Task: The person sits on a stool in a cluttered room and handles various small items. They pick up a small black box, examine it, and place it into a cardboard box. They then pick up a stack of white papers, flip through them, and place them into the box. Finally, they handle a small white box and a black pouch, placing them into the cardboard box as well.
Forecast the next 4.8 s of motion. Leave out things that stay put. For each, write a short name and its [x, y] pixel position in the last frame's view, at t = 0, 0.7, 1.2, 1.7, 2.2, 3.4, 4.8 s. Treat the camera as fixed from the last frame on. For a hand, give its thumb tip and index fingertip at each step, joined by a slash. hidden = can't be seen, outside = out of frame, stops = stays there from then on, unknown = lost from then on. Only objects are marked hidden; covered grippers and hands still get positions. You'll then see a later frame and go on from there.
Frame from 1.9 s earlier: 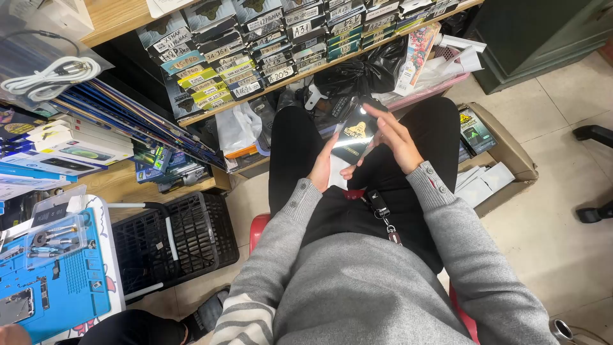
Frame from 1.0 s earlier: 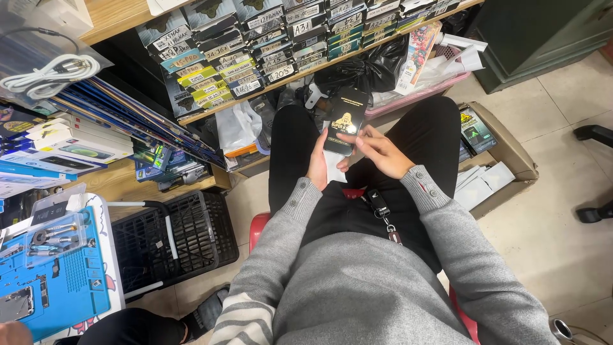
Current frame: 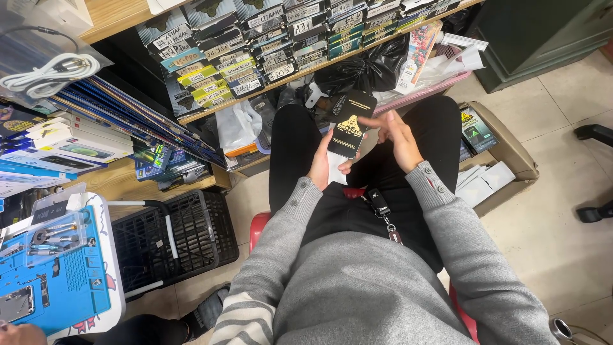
right hand: [392, 114]/[366, 118] [389, 116]/[375, 101] [367, 131]/[353, 138] [355, 139]/[344, 154] [387, 114]/[371, 102] [366, 126]/[360, 99] [385, 111]/[358, 116]

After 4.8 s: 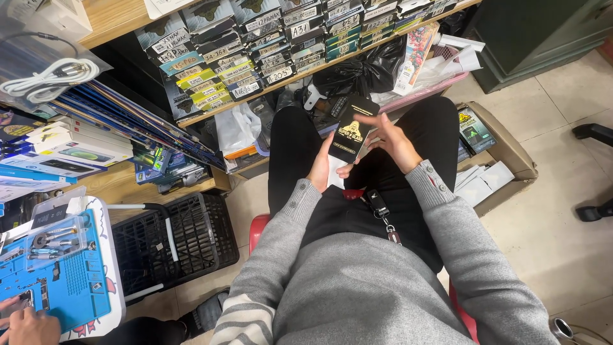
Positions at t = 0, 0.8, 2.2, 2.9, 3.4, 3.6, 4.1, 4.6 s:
right hand: [383, 112]/[356, 117] [361, 136]/[352, 157] [380, 117]/[368, 98] [368, 127]/[347, 121] [366, 128]/[354, 111] [350, 147]/[337, 139] [373, 122]/[356, 112] [362, 134]/[349, 123]

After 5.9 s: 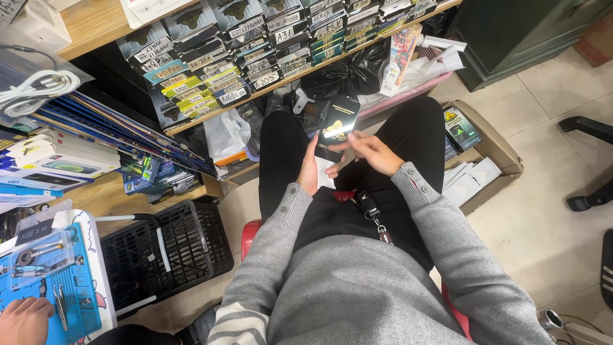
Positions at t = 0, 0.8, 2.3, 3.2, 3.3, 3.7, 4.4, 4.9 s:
black screen protector with gold logo: [337, 128] [341, 134] [372, 112] [362, 117] [359, 122] [360, 126] [371, 112] hidden
single white paper sleeve: [324, 172] [327, 175] [336, 161] [338, 161] [339, 163] [343, 163] [357, 136] [391, 148]
left hand: [313, 131]/[344, 146] [324, 135]/[348, 150] [341, 145]/[342, 151] [340, 141]/[345, 145] [342, 141]/[346, 146] [345, 144]/[349, 146] [362, 121]/[357, 136] [390, 141]/[389, 132]
right hand: [346, 135]/[342, 160] [342, 144]/[329, 124] [380, 107]/[383, 105] [370, 111]/[370, 107] [365, 117]/[365, 113] [366, 122]/[376, 95] [374, 114]/[375, 105] [424, 120]/[415, 111]

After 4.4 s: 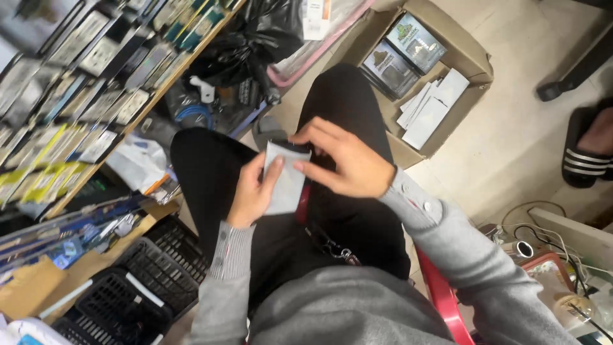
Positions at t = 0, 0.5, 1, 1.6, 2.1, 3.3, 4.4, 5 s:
single white paper sleeve: [284, 179] [334, 175] [330, 184] [327, 191] [328, 191] [325, 184] [246, 209] hidden
stack of white paper sleeves: [432, 107] [432, 107] [434, 107] [426, 104] [415, 119] [456, 104] [266, 183] [263, 217]
left hand: [284, 157]/[285, 175] [331, 163]/[327, 141] [323, 170]/[320, 158] [320, 177]/[319, 169] [321, 175]/[320, 168] [312, 156]/[319, 156] [229, 194]/[231, 187] [248, 220]/[229, 156]
right hand: [294, 166]/[292, 145] [366, 151]/[352, 129] [443, 106]/[459, 80] [436, 105]/[442, 69] [421, 120]/[435, 98] [463, 105]/[469, 99] [260, 182]/[265, 153] [257, 189]/[251, 181]

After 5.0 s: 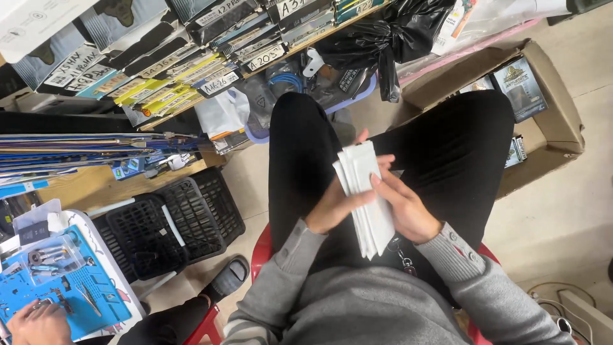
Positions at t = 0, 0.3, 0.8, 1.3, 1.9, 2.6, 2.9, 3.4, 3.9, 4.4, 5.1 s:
stack of white paper sleeves: [365, 199] [358, 186] [364, 167] [308, 146] [320, 134] [303, 161] [307, 179] [268, 172] [272, 174] [271, 170] [277, 176]
black Super Glass retail box: [513, 152] [513, 152] [513, 152] [502, 153] [499, 152] outside [480, 124] [357, 196] [363, 204] stops
left hand: [376, 197]/[363, 133] [373, 174]/[347, 124] [395, 188]/[341, 144] [301, 132]/[306, 110] [321, 119]/[307, 103] [300, 140]/[293, 114] [302, 158]/[288, 128] [240, 165]/[232, 147] [255, 165]/[241, 147] [248, 163]/[234, 149] [264, 166]/[238, 144]
right hand: [372, 172]/[359, 163] [378, 164]/[352, 166] [435, 155]/[404, 147] [496, 158]/[517, 170] [466, 150]/[493, 173] [558, 138]/outside [443, 190]/[486, 131] [386, 233]/[373, 183] [390, 234]/[370, 190] [391, 235]/[371, 193] [386, 225]/[367, 193]

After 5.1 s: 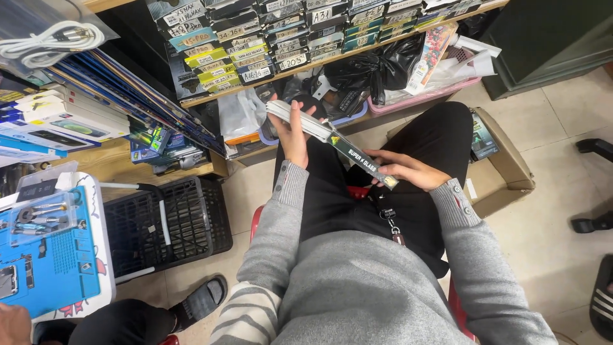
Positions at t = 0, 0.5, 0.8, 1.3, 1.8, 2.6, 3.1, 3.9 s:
stack of white paper sleeves: [301, 121] [302, 124] [304, 123] [324, 131] [333, 148] [304, 125] [319, 120] hidden
black Super Glass retail box: [361, 161] [364, 164] [368, 159] [365, 139] [373, 146] [366, 169] [365, 164] [377, 139]
left hand: [296, 102]/[275, 95] [290, 99]/[273, 105] [295, 100]/[279, 100] [324, 103]/[312, 98] [348, 120]/[346, 101] [292, 105]/[283, 105] [328, 105]/[316, 98] [351, 115]/[350, 106]
right hand: [382, 170]/[367, 154] [382, 169]/[363, 160] [385, 158]/[363, 159] [387, 146]/[367, 149] [377, 153]/[369, 146] [368, 183]/[357, 151] [369, 176]/[359, 145] [386, 149]/[368, 143]

